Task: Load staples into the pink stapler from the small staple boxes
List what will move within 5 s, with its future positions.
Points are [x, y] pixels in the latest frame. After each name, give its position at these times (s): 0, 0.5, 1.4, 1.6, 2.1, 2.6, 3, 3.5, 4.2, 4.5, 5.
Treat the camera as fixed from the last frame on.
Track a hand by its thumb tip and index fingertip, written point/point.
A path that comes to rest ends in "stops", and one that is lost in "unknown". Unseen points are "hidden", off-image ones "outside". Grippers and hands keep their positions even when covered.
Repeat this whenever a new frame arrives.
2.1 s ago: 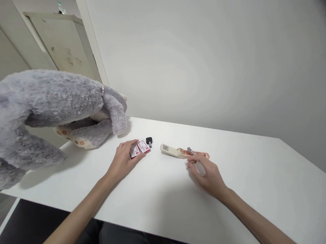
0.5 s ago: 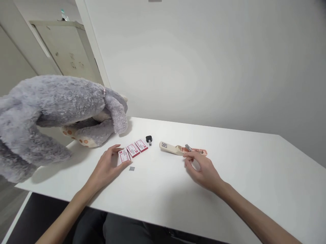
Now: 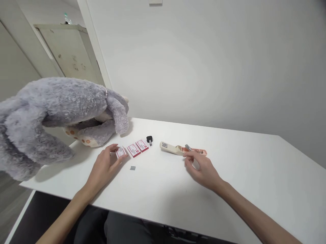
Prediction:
pink and cream stapler: [181, 150] [181, 150] [181, 150] [181, 150] [182, 150] [182, 150] [183, 151] [183, 151] [182, 151] [181, 147] [186, 144]
small strip of metal staples: [133, 168] [133, 168] [179, 155] [182, 155] [195, 144] [192, 146] [191, 147] [190, 147] hidden hidden hidden
left hand: [126, 155]/[119, 146] [135, 169]/[135, 166] [181, 150]/[182, 154] [184, 150]/[186, 149] [168, 142]/[167, 138] [167, 143]/[167, 145] [167, 143]/[167, 146] [167, 144]/[167, 146] [167, 144]/[167, 146] [163, 140]/[164, 142] [172, 145]/[171, 143]
right hand: [188, 161]/[184, 159] [187, 161]/[182, 160] [184, 158]/[183, 152] [184, 157]/[182, 155] [196, 145]/[194, 144] [194, 147]/[191, 146] [193, 148]/[190, 147] [193, 149]/[190, 148] [194, 147]/[190, 146] [205, 139]/[199, 141] [201, 141]/[200, 141]

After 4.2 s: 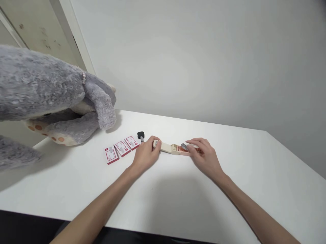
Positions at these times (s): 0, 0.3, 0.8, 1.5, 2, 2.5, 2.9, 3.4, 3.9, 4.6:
pink and cream stapler: [176, 149] [175, 144] [181, 142] [182, 152] [180, 155] [185, 150] [187, 149] [185, 151] [186, 157] [184, 156]
red and white staple box: [132, 142] [132, 142] [132, 142] [132, 142] [132, 142] [132, 142] [134, 146] [153, 163] [174, 161] [180, 167]
red and white staple box: [122, 148] [122, 148] [122, 148] [122, 148] [122, 148] [122, 148] [125, 144] [143, 164] [163, 160] [160, 153]
red and white staple box: [112, 155] [112, 155] [112, 155] [112, 155] [112, 155] [112, 155] [123, 157] [139, 161] [156, 165] [150, 155]
left hand: [160, 142]/[161, 145] [156, 137]/[157, 140] [167, 144]/[164, 141] [175, 159]/[174, 152] [178, 164]/[175, 156] [173, 157]/[169, 143] [138, 151]/[136, 140] [149, 170]/[153, 159] [172, 170]/[172, 150] [164, 165]/[161, 141]
right hand: [190, 146]/[186, 144] [203, 136]/[195, 138] [199, 139]/[197, 139] [189, 150]/[188, 143] [181, 159]/[178, 152] [184, 154]/[184, 144] [185, 153]/[185, 142] [184, 154]/[182, 143] [184, 153]/[187, 137] [194, 142]/[190, 140]

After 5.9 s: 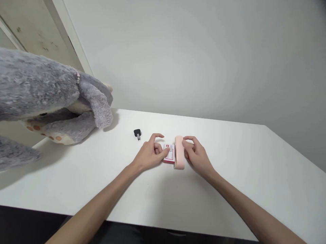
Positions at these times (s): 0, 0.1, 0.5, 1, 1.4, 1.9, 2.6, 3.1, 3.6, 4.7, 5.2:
small black and silver adapter: [138, 134] [138, 134] [138, 134] [138, 134] [138, 134] [139, 133] [163, 144] [168, 145] [168, 145] [170, 144] [171, 144]
left hand: [169, 148]/[165, 141] [169, 148]/[166, 141] [170, 146]/[166, 141] [168, 144]/[168, 149] [167, 142]/[168, 148] [144, 139]/[138, 130] [159, 145]/[163, 137] [161, 145]/[165, 136] [151, 143]/[156, 136] [122, 145]/[130, 143] [123, 144]/[130, 145]
right hand: [184, 141]/[181, 143] [182, 142]/[181, 143] [181, 143]/[181, 141] [181, 143]/[180, 141] [181, 143]/[181, 141] [182, 143]/[181, 142] [182, 142]/[180, 142] [182, 142]/[180, 142] [189, 140]/[186, 141] [159, 164]/[158, 155] [162, 165]/[159, 157]

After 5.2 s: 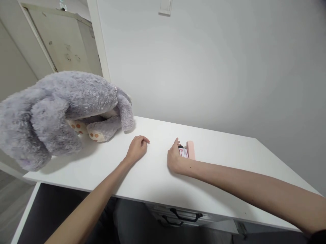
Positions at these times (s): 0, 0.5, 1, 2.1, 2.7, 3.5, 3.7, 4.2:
pink and cream stapler: [191, 150] [207, 153] [233, 157] [247, 160] stops
red and white staple box: [184, 153] [201, 156] [227, 159] [240, 161] stops
small black and silver adapter: [181, 146] [196, 148] hidden [229, 152] stops
left hand: [144, 143]/[149, 144] [145, 142]/[149, 143] [146, 143]/[150, 144] [156, 145]/[157, 140] [175, 143]/[173, 136] [175, 145]/[174, 138] stops
right hand: [173, 163]/[170, 157] [174, 161]/[171, 146] [203, 157]/[204, 147] [180, 147]/[181, 140] stops

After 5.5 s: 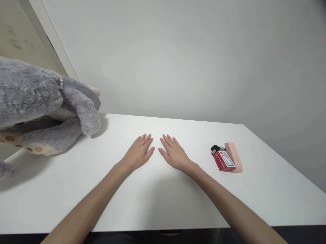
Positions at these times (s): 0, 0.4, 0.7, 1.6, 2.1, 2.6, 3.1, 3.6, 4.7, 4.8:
pink and cream stapler: [234, 157] [234, 157] [234, 157] [234, 157] [234, 157] [234, 157] [234, 157] [234, 157] [225, 156] [224, 156]
red and white staple box: [222, 166] [222, 166] [222, 166] [222, 166] [222, 166] [222, 166] [222, 166] [222, 166] [213, 166] [212, 165]
red and white staple box: [224, 163] [224, 163] [224, 163] [224, 163] [224, 163] [224, 163] [224, 163] [224, 163] [215, 162] [214, 162]
red and white staple box: [227, 159] [227, 159] [227, 159] [227, 159] [227, 159] [227, 159] [227, 159] [227, 159] [218, 158] [217, 158]
small black and silver adapter: [215, 148] [215, 148] [215, 148] [215, 148] [215, 148] [215, 148] [215, 148] [215, 148] [209, 150] [208, 150]
left hand: [155, 148]/[154, 139] [154, 148]/[154, 139] [155, 148]/[154, 139] [154, 148]/[153, 139] [154, 148]/[153, 139] [154, 148]/[154, 139] [153, 148]/[153, 140] [147, 152]/[148, 142] [118, 159]/[119, 147] [117, 159]/[120, 147]
right hand: [159, 149]/[160, 139] [159, 149]/[160, 139] [159, 149]/[160, 139] [159, 149]/[160, 139] [159, 149]/[161, 139] [159, 149]/[161, 139] [159, 149]/[160, 140] [171, 177]/[165, 161] unknown

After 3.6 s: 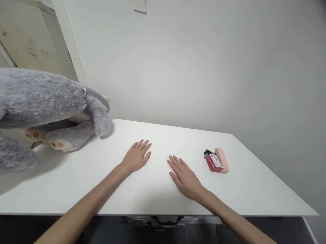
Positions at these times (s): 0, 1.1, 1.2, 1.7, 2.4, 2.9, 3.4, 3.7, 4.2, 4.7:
pink and cream stapler: [222, 160] [215, 158] [214, 158] [190, 153] [173, 156] [171, 157] [168, 157] stops
red and white staple box: [212, 167] [206, 167] [205, 167] [183, 164] [165, 168] [162, 171] [159, 170] [151, 162] [125, 149] [120, 146]
red and white staple box: [214, 164] [208, 164] [207, 164] [184, 162] [167, 165] [163, 168] [160, 168] [151, 161] [125, 147] [123, 143]
red and white staple box: [216, 161] [210, 160] [209, 160] [186, 157] [169, 161] [164, 162] [160, 162] [151, 154] [124, 142] [137, 143]
small black and silver adapter: [207, 152] [202, 153] [202, 153] [179, 149] [157, 149] stops
left hand: [150, 153]/[151, 145] [124, 158]/[126, 148] [124, 158]/[126, 148] unknown

